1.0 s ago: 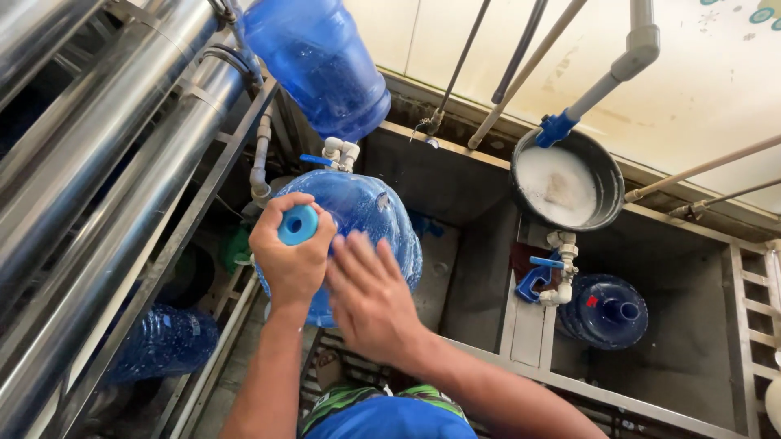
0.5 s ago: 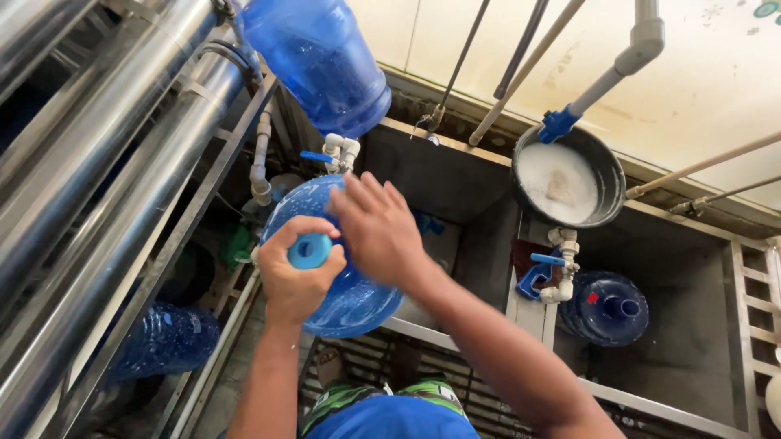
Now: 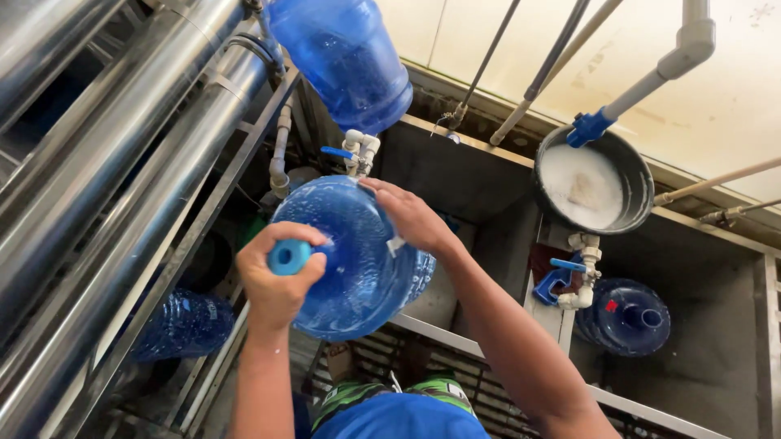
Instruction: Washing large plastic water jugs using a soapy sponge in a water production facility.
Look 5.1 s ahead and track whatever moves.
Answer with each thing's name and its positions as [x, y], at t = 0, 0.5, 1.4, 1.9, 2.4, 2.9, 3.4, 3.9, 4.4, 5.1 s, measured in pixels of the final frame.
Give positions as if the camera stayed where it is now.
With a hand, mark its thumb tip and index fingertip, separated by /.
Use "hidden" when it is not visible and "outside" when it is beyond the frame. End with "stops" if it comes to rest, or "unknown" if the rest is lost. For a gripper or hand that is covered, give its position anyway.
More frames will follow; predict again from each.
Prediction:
soapy blue water jug with light blue cap: [345, 254] [327, 260] [333, 258] [330, 255] [311, 266] [316, 262] [302, 260] [296, 256] [295, 249] [289, 255]
small thin soapy sponge: [395, 245] hidden hidden hidden hidden [305, 238] [348, 225] [376, 217] [408, 267] [394, 266]
left hand: [324, 254]/[317, 244] [214, 239]/[193, 234] [258, 264]/[230, 245] [210, 236]/[192, 228] [189, 262]/[175, 234] [197, 257]/[185, 238] [169, 234]/[153, 222] [172, 254]/[162, 218] [167, 216]/[151, 197] [159, 230]/[142, 215]
right hand: [377, 194]/[361, 177] [365, 261]/[379, 230] [362, 203]/[349, 189] [349, 271]/[363, 231] [389, 225]/[390, 208] [302, 261]/[312, 211] [380, 297]/[395, 264] [381, 205]/[379, 212] [407, 269]/[415, 254] [399, 264]/[406, 237]

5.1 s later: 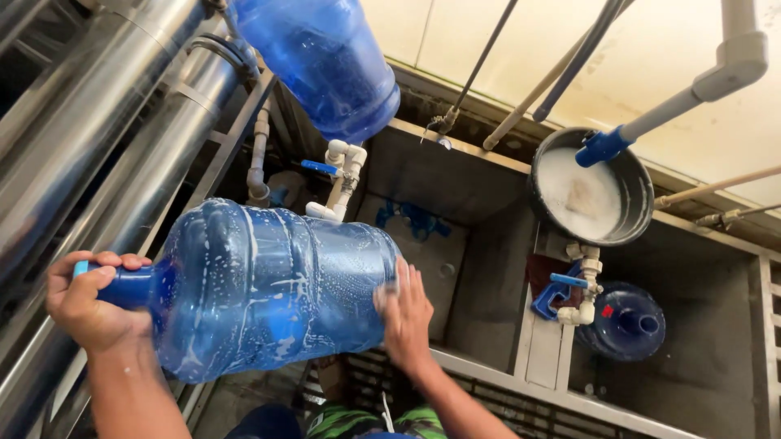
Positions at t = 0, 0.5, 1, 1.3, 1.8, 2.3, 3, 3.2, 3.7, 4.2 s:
soapy blue water jug with light blue cap: [269, 290] [305, 293] [312, 284] [313, 285] [303, 286] [312, 283] [324, 304] [350, 324] [563, 362] outside
small thin soapy sponge: [386, 294] [397, 300] [389, 232] [311, 314] [384, 243] [343, 318] [459, 302] [482, 319] [600, 407] outside
left hand: [112, 276]/[90, 260] [162, 298]/[150, 293] [178, 274]/[162, 279] [174, 283]/[162, 288] [180, 277]/[159, 278] [182, 275]/[162, 281] [189, 283]/[170, 266] [239, 318]/[220, 289] [674, 385]/[671, 339] outside
right hand: [391, 293]/[398, 260] [402, 303]/[418, 271] [397, 234]/[396, 226] [322, 322]/[332, 271] [375, 250]/[389, 233] [337, 326]/[359, 285] [461, 303]/[439, 313] [490, 314]/[465, 319] [599, 390]/[600, 403] outside

